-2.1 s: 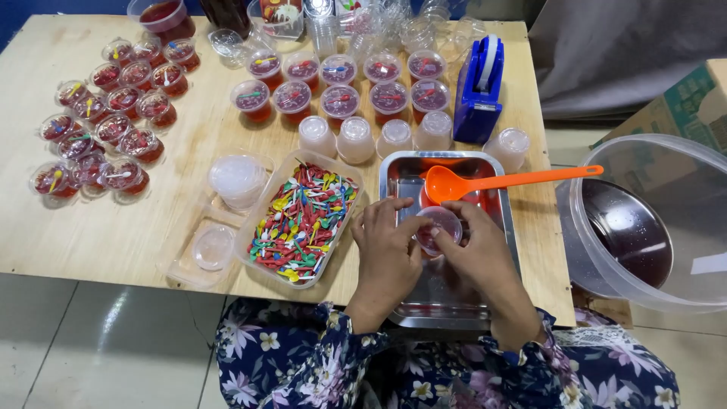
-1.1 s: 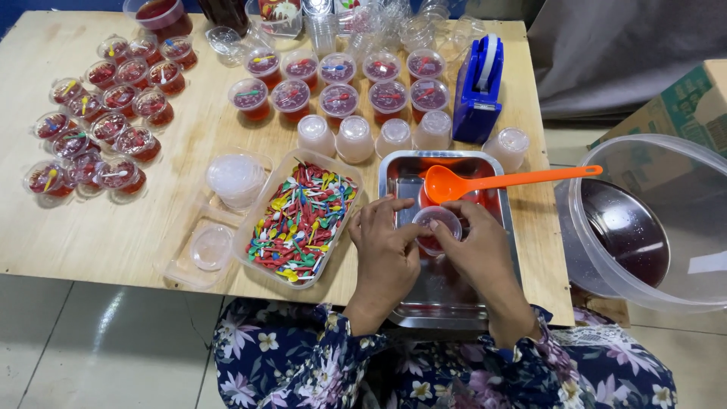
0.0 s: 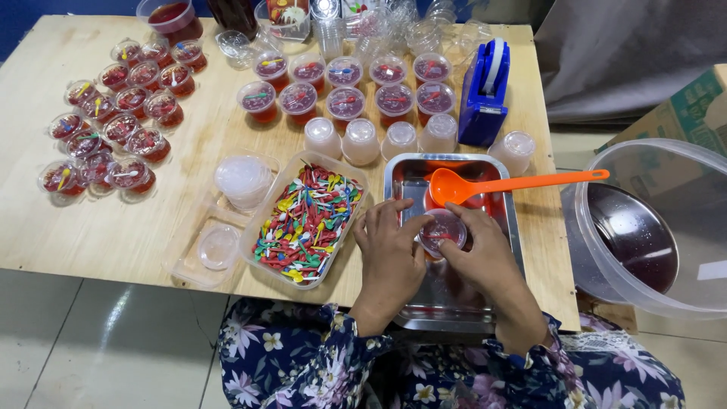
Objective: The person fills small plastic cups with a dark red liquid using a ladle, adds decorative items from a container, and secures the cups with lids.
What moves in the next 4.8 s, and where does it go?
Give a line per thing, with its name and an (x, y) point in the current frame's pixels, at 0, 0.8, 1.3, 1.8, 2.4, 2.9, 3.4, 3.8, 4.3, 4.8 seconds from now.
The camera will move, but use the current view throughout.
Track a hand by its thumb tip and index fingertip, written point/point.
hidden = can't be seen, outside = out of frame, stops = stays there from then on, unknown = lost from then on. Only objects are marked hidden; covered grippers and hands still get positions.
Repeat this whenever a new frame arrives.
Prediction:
lidded cup of red liquid: (442, 233) (442, 232) (442, 233) (443, 233) (442, 235) (441, 237) (437, 236) (437, 240) (403, 184) (287, 61)
left hand: (411, 243)/(430, 224) (415, 242)/(433, 243) (411, 244)/(433, 227) (411, 244)/(432, 223) (413, 246)/(432, 225) (413, 244)/(432, 225) (426, 257)/(421, 213) (431, 250)/(430, 217) (385, 204)/(390, 160) (261, 54)/(265, 41)
right hand: (439, 243)/(445, 204) (437, 223)/(446, 210) (442, 221)/(445, 210) (436, 241)/(446, 208) (438, 228)/(443, 211) (452, 218)/(447, 213) (450, 221)/(446, 215) (452, 230)/(445, 223) (421, 174)/(419, 167) (303, 46)/(302, 48)

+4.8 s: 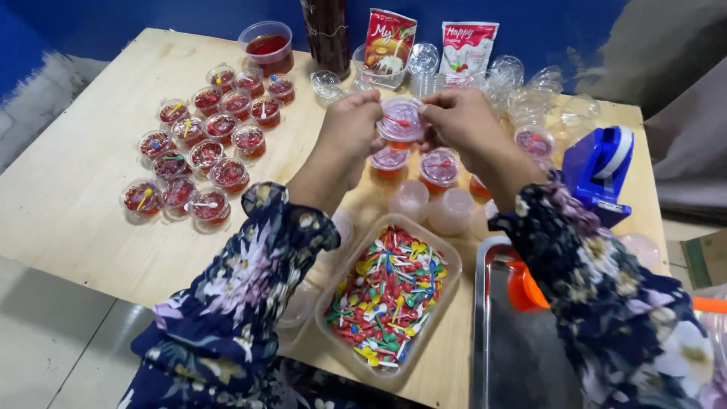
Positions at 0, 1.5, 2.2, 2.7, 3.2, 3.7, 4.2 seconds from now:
lidded cup of red liquid: (401, 122) (379, 105) stops
small clear plastic cup: (638, 251) (638, 251) (638, 251) (615, 239) (637, 241) (707, 253) (570, 352)
left hand: (382, 114)/(381, 97) (387, 166)/(385, 137) (604, 245)/(602, 222) (627, 225)/(610, 224) (651, 227)/(628, 221) (674, 260)/(655, 225) (565, 382)/(569, 330)
right hand: (422, 109)/(416, 109) (459, 157)/(453, 147) (713, 239)/(686, 215) (644, 254)/(621, 235) (667, 245)/(641, 230) outside (602, 386)/(594, 369)

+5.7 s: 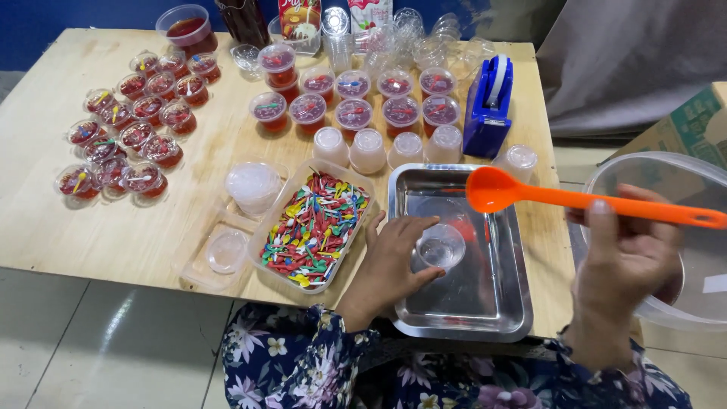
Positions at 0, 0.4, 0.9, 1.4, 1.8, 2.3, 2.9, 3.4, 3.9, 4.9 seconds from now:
orange plastic ladle: (574, 200) (685, 216) (629, 223) (621, 235) (624, 228) (616, 245) (624, 236) (611, 237) (627, 238) (616, 242)
small clear plastic cup: (440, 248) (443, 192) (434, 192) stops
left hand: (442, 273)/(438, 221) (450, 218)/(439, 166) (441, 217)/(428, 167) stops
right hand: (601, 200)/(624, 192) (711, 221)/(721, 218) (645, 227)/(643, 218) (638, 231)/(628, 228) (636, 228)/(630, 222) (636, 233)/(623, 245) (643, 234)/(631, 238) (628, 232)/(617, 235) (646, 233)/(632, 237) (642, 233)/(627, 244)

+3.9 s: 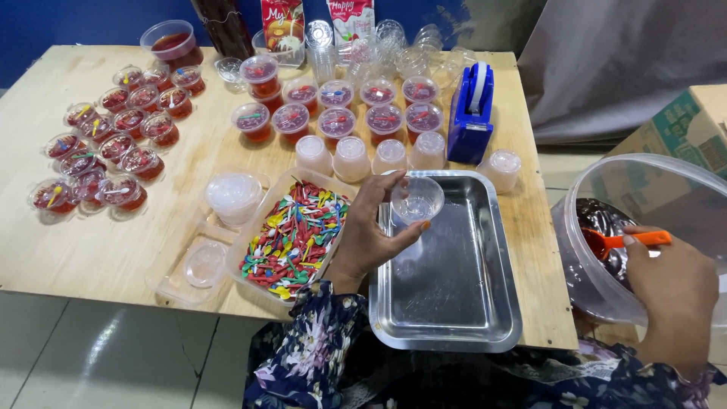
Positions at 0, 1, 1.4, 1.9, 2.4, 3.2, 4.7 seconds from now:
orange plastic ladle: (618, 241) (607, 246) (607, 232) (607, 248) (627, 230) (637, 237) (681, 206)
right hand: (637, 236)/(623, 241) (632, 235)/(618, 248) (627, 231)/(619, 227) (630, 235)/(614, 248) (647, 230)/(638, 223) (690, 228)/(672, 232) outside/(710, 226)

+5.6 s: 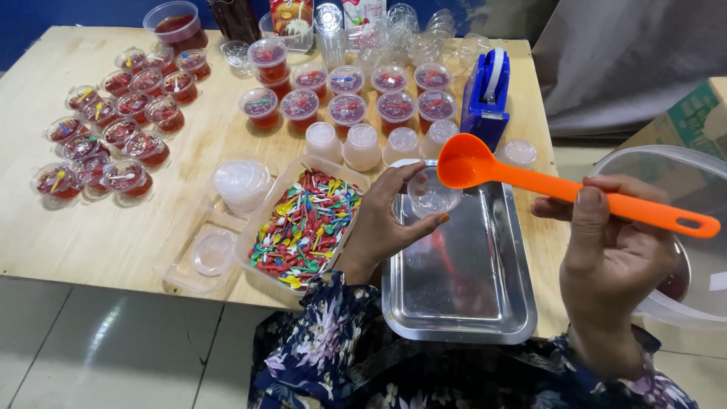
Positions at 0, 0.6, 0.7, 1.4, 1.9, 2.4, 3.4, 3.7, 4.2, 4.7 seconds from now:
orange plastic ladle: (557, 189) (549, 200) (577, 192) (649, 228) (637, 237) (649, 232) (655, 230) (656, 230) hidden hidden
right hand: (591, 187)/(594, 186) (590, 202)/(589, 199) (647, 186)/(633, 188) (677, 215)/(672, 214) (654, 219)/(650, 223) (714, 222)/(696, 226) (725, 245)/(690, 238) (723, 240)/(695, 237) unknown

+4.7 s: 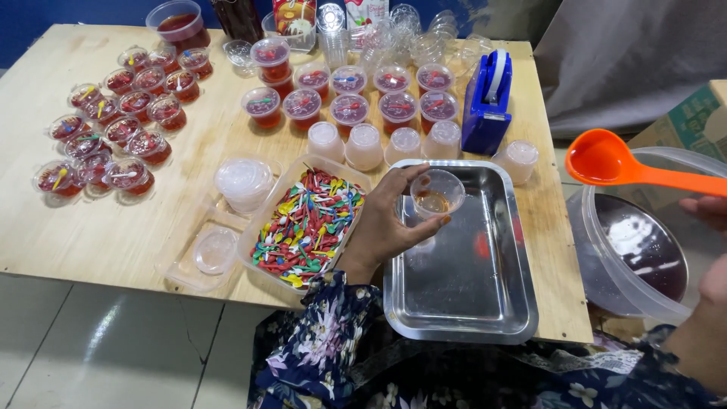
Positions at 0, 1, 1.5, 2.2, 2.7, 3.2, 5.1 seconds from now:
orange plastic ladle: hidden (535, 199) (559, 194) (646, 228) (637, 235) (657, 225) hidden

